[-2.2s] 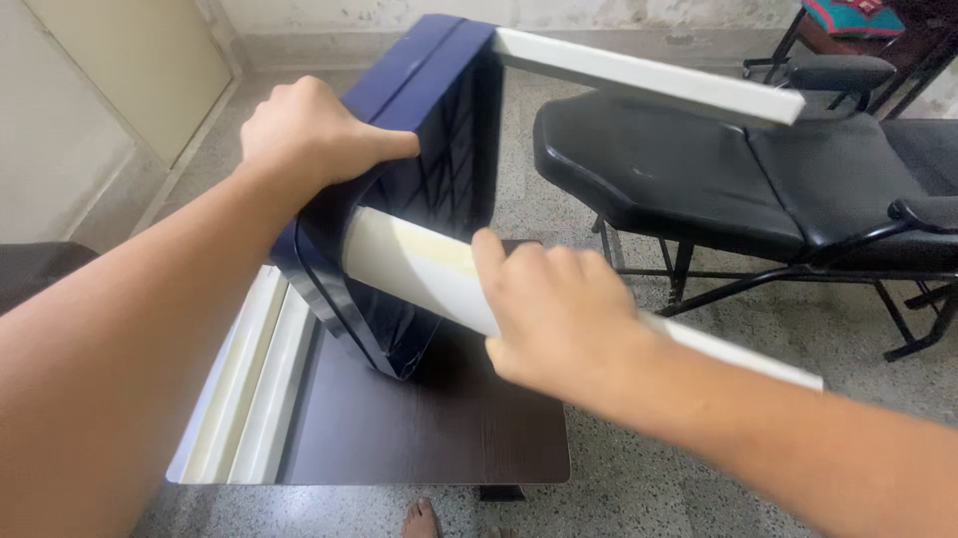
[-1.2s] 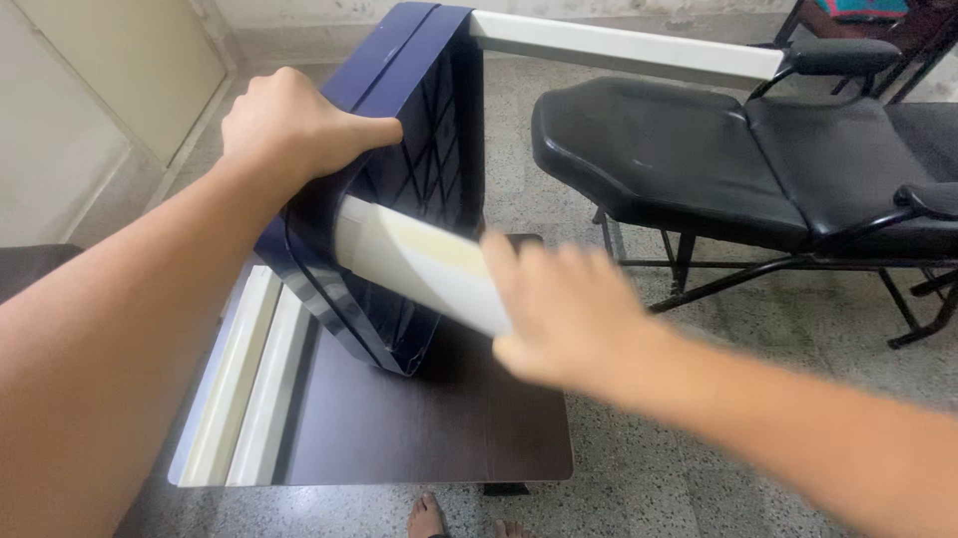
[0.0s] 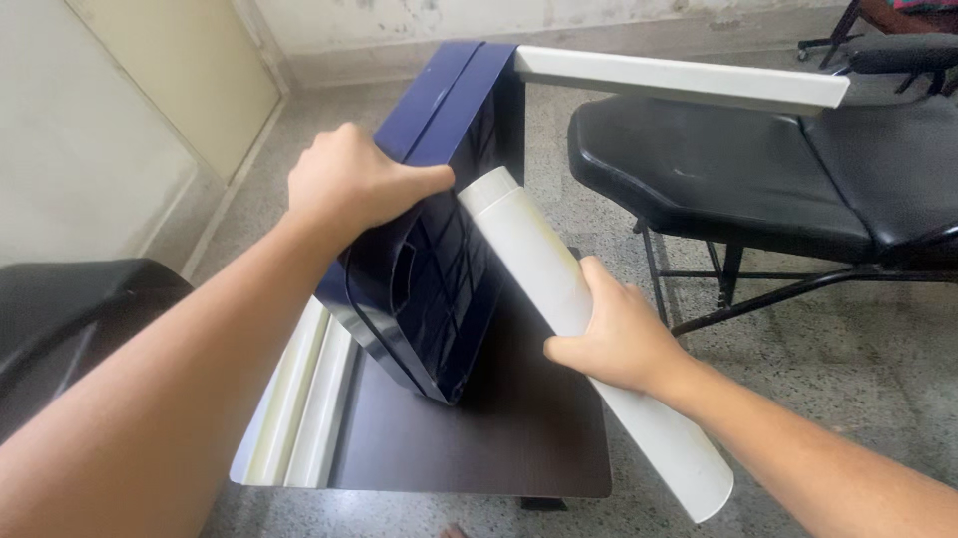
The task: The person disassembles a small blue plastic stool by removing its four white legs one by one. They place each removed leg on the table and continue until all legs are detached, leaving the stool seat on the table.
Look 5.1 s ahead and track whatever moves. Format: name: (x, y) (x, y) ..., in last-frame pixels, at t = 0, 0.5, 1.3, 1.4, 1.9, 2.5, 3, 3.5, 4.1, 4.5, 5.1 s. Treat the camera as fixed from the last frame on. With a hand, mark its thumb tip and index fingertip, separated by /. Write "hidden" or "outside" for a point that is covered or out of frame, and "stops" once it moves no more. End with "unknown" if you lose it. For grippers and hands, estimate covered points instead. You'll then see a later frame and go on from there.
blue plastic stool seat: (430, 224) (400, 264) (321, 288) (321, 288) (321, 288) (321, 288) (321, 288) (361, 245) (361, 239) (359, 234) (393, 235)
white plastic stool leg: (596, 341) (575, 359) (368, 419) (262, 443) outside (103, 458) (255, 383) (334, 362) (347, 355) (323, 401) (323, 401)
left hand: (440, 183)/(375, 187) (434, 217)/(361, 220) (323, 196)/(305, 169) (274, 217)/(264, 199) (136, 343)/(198, 341) (208, 404)/(239, 391) (318, 383)/(277, 346) (377, 375)/(338, 356) (372, 369)/(347, 358) (353, 272)/(344, 271) (466, 204)/(405, 155)
right hand: (555, 341)/(574, 290) (545, 349)/(574, 295) (416, 357)/(466, 278) (359, 355)/(406, 276) (54, 386)/(121, 342) (149, 366)/(189, 291) (197, 234)/(200, 187) (314, 173)/(312, 158) (323, 181)/(322, 169) (360, 145)/(364, 135) (491, 163)/(466, 175)

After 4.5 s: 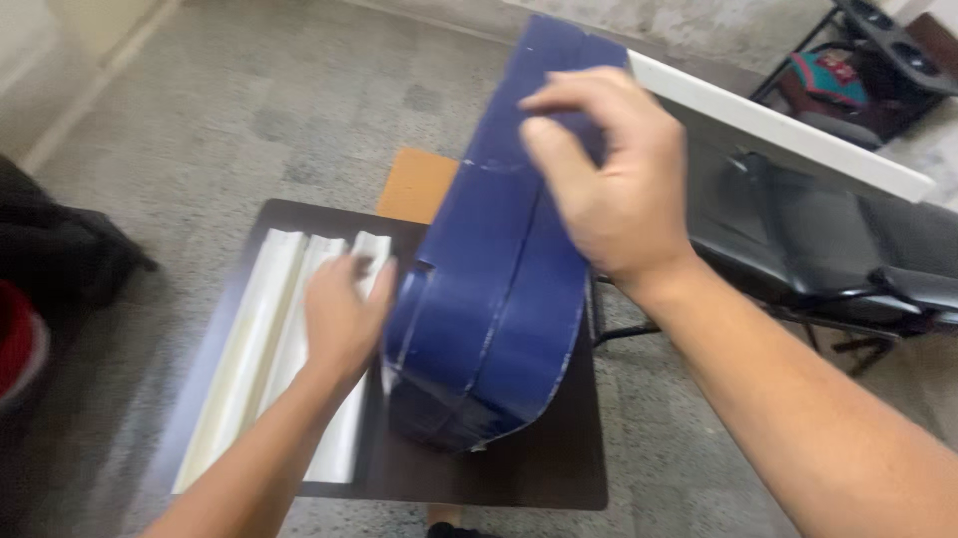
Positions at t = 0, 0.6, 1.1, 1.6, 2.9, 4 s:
blue plastic stool seat: (501, 247) (541, 256) (535, 240) (550, 248) (507, 192) (579, 252)
white plastic stool leg: (778, 127) (778, 127) (778, 127) (784, 183) (806, 240) (816, 504)
left hand: (394, 260)/(372, 253) (633, 238)/(546, 153) (568, 221)/(536, 143) (577, 243)/(562, 126) (425, 268)/(419, 206) (537, 227)/(471, 122)
right hand: (546, 139)/(546, 125) (622, 184)/(575, 185) (609, 247)/(599, 247) (708, 189)/(734, 137) (724, 230)/(742, 201) (698, 515)/(638, 354)

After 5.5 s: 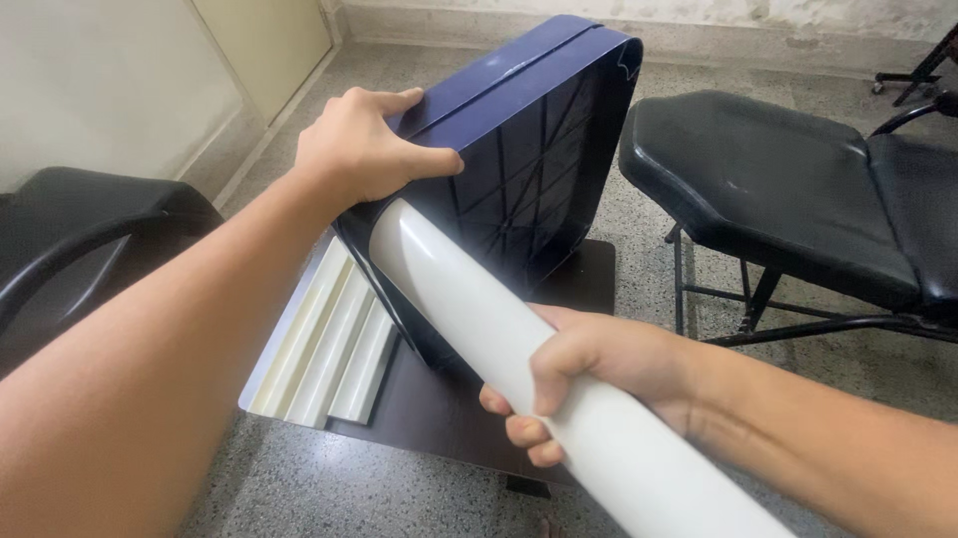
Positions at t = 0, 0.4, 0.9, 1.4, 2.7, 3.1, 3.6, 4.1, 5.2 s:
blue plastic stool seat: (494, 187) (503, 186) (493, 181) (498, 176) (500, 165) (516, 170) (528, 169) (542, 167) (552, 172)
white plastic stool leg: (576, 396) (575, 394) (612, 385) (606, 373) (553, 376) (589, 379) (546, 385) (542, 385) (552, 386)
left hand: (450, 173)/(411, 100) (459, 172)/(421, 100) (454, 169)/(417, 97) (463, 169)/(420, 99) (464, 171)/(428, 99) (483, 170)/(442, 115) (497, 170)/(455, 124) (514, 174)/(468, 120) (518, 176)/(476, 127)
right hand: (552, 403)/(468, 339) (545, 402)/(470, 340) (580, 388)/(510, 360) (473, 248)/(443, 269) (435, 284)/(426, 274) (465, 280)/(457, 283) (445, 290)/(432, 320) (457, 302)/(441, 325) (482, 312)/(477, 357)

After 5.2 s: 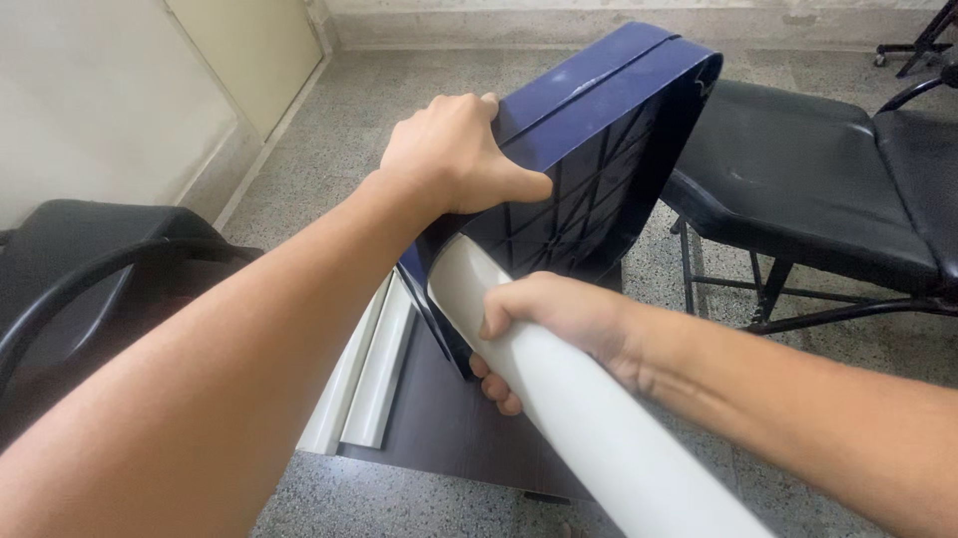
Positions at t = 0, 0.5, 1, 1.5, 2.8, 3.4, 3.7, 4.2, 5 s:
blue plastic stool seat: (566, 187) (573, 180) (565, 178) (550, 187) (524, 190) (535, 182) stops
white plastic stool leg: (584, 411) (578, 410) (643, 412) (677, 414) (563, 411) (56, 437) outside (226, 396) (317, 355)
left hand: (531, 194)/(483, 144) (540, 194)/(495, 144) (544, 183)/(488, 138) (538, 188)/(485, 144) (437, 123)/(420, 117) (298, 276)/(324, 258) (340, 369)/(276, 280) (310, 364)/(308, 364) (337, 346)/(323, 337)
right hand: (506, 339)/(503, 383) (498, 337)/(481, 365) (526, 333)/(511, 375) (553, 341)/(547, 395) (539, 318)/(494, 295) (307, 265)/(325, 270) (236, 229)/(281, 197) (330, 383)/(337, 354) (446, 382)/(456, 384)

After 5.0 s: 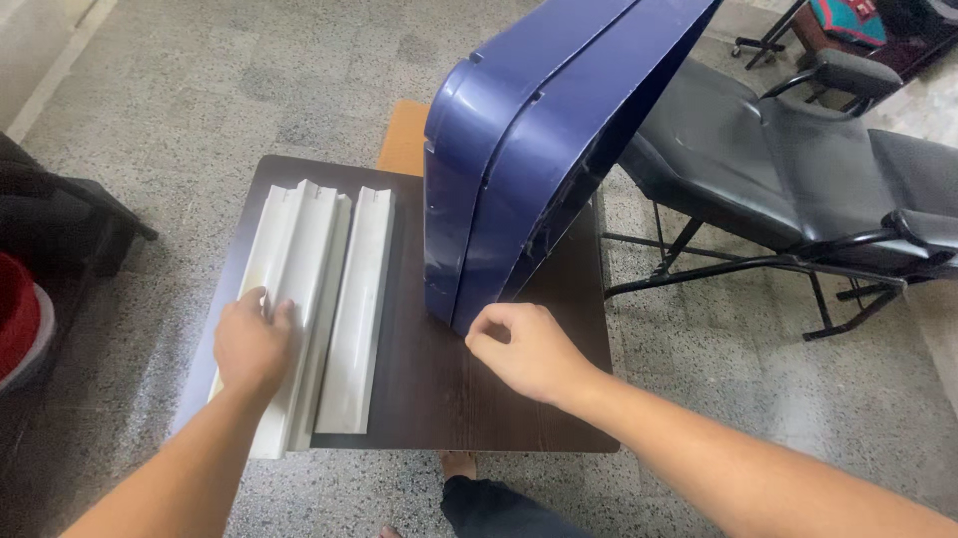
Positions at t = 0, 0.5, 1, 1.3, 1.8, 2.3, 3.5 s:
blue plastic stool seat: (539, 149) (539, 149) (608, 130) (562, 165) (550, 255) (533, 273) (542, 286)
white plastic stool leg: (293, 317) (364, 361) stops
left hand: (286, 305)/(261, 293) (339, 170)/(312, 147) (613, 165)/(567, 73) (507, 138)/(427, 102) (407, 317)/(378, 301) (402, 342)/(383, 327) (389, 343)/(378, 338)
right hand: (473, 341)/(476, 342) (482, 337)/(505, 337) (499, 311)/(510, 326) (558, 324)/(575, 325) (577, 398)/(580, 398) (582, 411)/(570, 413) (576, 436)/(565, 436)

